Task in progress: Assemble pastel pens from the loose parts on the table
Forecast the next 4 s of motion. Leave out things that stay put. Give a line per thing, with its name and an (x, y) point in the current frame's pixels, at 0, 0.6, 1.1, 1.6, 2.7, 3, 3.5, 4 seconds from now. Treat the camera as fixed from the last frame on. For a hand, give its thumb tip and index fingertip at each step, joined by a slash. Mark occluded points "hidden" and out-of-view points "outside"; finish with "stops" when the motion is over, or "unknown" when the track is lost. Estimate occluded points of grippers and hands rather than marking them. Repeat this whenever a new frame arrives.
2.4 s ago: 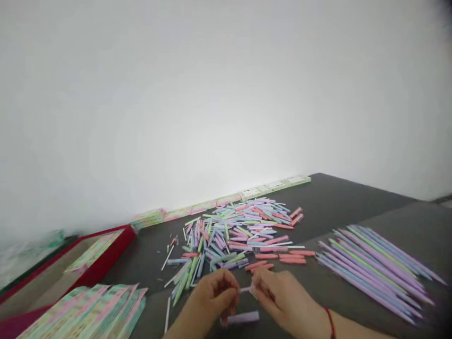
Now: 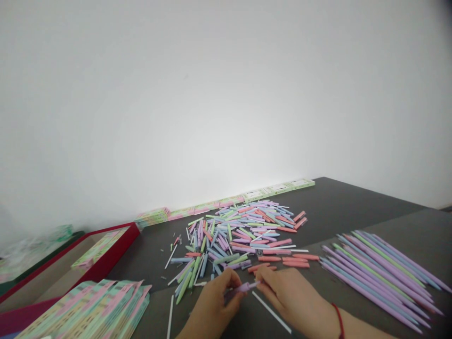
purple pen upper barrel: (237, 291) (235, 284) (238, 290) (242, 295) (228, 281) (228, 282) (236, 288) (232, 286)
white ink refill: (272, 313) (272, 313) (272, 313) (256, 302) (244, 279) (245, 280) (251, 285) (251, 283)
left hand: (240, 293)/(243, 293) (243, 281)/(245, 289) (247, 293)/(251, 296) (253, 312)/(257, 305) (231, 284)/(235, 286) (231, 285)/(235, 287) (237, 293)/(243, 293) (238, 290)/(241, 294)
right hand: (259, 284)/(260, 291) (261, 282)/(249, 282) (278, 302)/(276, 301) (275, 307)/(270, 307) (265, 275)/(253, 274) (264, 276)/(252, 266) (267, 283)/(249, 272) (268, 281)/(260, 277)

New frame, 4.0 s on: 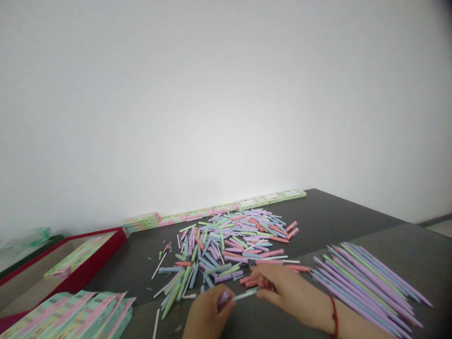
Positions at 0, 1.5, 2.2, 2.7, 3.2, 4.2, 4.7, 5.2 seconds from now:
purple pen lower barrel: hidden hidden hidden hidden hidden (252, 270) (245, 291) (245, 294)
white ink refill: (242, 296) (240, 301) (234, 287) (233, 287) (228, 283) (230, 286) hidden hidden
left hand: (229, 303)/(232, 307) (236, 307)/(235, 318) (227, 294)/(227, 311) (226, 293)/(225, 309) (225, 288)/(225, 304) (224, 292)/(224, 306) (231, 305)/(234, 309) (233, 305)/(235, 313)
right hand: (260, 293)/(252, 288) (252, 295)/(249, 305) (246, 251)/(245, 252) (229, 248)/(229, 241) unknown

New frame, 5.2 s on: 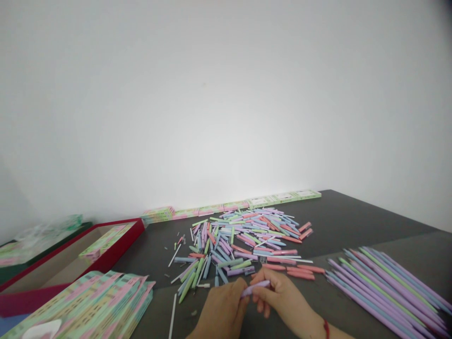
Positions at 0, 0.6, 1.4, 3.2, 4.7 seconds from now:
purple pen upper barrel: (242, 295) (243, 293) (246, 294) (245, 290) (297, 302)
purple pen lower barrel: (257, 287) (257, 290) (256, 293) (225, 270) (274, 278)
left hand: (245, 297)/(247, 304) (243, 301)/(246, 301) (242, 299)/(250, 295) (217, 259)/(221, 257) (210, 263)/(221, 274)
right hand: (251, 289)/(252, 292) (257, 291)/(260, 297) (255, 286)/(260, 298) (243, 296)/(244, 311) (307, 314)/(304, 321)

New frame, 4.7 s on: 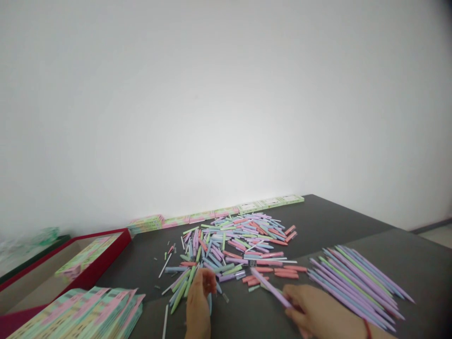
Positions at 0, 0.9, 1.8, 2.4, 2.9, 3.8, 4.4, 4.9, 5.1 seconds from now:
pink pen upper barrel: hidden hidden (246, 268) (241, 284) (226, 295) (250, 311) (248, 325) stops
coral pen lower barrel: hidden hidden hidden (302, 288) (290, 302) (272, 324) stops
left hand: (202, 270)/(214, 281) (220, 282)/(229, 304) (235, 293)/(237, 282) (232, 285)/(237, 287) (212, 273)/(218, 289) (229, 293)/(232, 300) (233, 296)/(239, 303) (234, 295)/(239, 300) (234, 296)/(240, 298)
right hand: (293, 312)/(291, 318) (319, 282)/(305, 280) (246, 270)/(249, 283) (249, 301)/(249, 303) unknown

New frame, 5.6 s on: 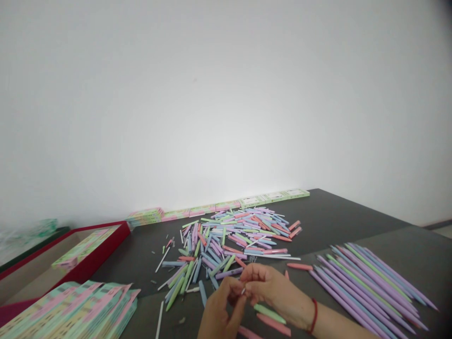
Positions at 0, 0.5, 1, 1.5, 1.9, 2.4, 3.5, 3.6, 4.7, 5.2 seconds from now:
left hand: (241, 296)/(246, 300) (235, 283)/(242, 281) (226, 277)/(230, 278) (228, 277)/(232, 271) (222, 273)/(226, 276) (215, 272)/(214, 278) (239, 298)/(241, 303) (239, 299)/(241, 304) (235, 288)/(240, 298) (239, 287)/(245, 290)
right hand: (244, 285)/(243, 282) (260, 265)/(256, 269) (255, 263)/(249, 265) (250, 260)/(246, 262) (304, 290)/(294, 292) (259, 288)/(252, 292) (193, 255)/(189, 256) (184, 259)/(182, 258) (176, 256)/(175, 249) (250, 293)/(253, 297)

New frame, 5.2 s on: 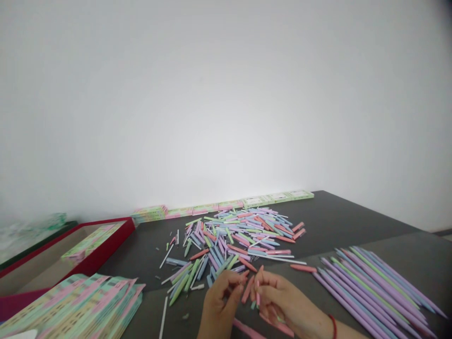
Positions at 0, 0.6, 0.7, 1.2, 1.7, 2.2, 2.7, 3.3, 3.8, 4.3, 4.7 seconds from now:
small white click mechanism piece: hidden (248, 290) (249, 293) (252, 293) (253, 295) (253, 295) hidden hidden (251, 303) hidden hidden
small pink clicker: (258, 299) (256, 288) (255, 290) (256, 293) (256, 295) (257, 294) (260, 300) (259, 301) (258, 301) (257, 301) (257, 297)
left hand: (243, 286)/(248, 289) (245, 293)/(249, 299) (247, 294)/(249, 301) (248, 296)/(250, 305) (247, 295)/(249, 303) (246, 297)/(250, 301) (254, 304)/(260, 306) (249, 312)/(251, 321) (253, 309)/(251, 312) (253, 305)/(254, 311) (248, 300)/(252, 313)
right hand: (254, 292)/(256, 296) (257, 283)/(256, 291) (257, 285)/(254, 292) (256, 286)/(247, 283) (257, 288)/(244, 278) (261, 292)/(246, 268) (257, 306)/(241, 267) (255, 304)/(240, 291) (255, 292)/(245, 290) (252, 304)/(240, 286) (259, 303)/(248, 299)

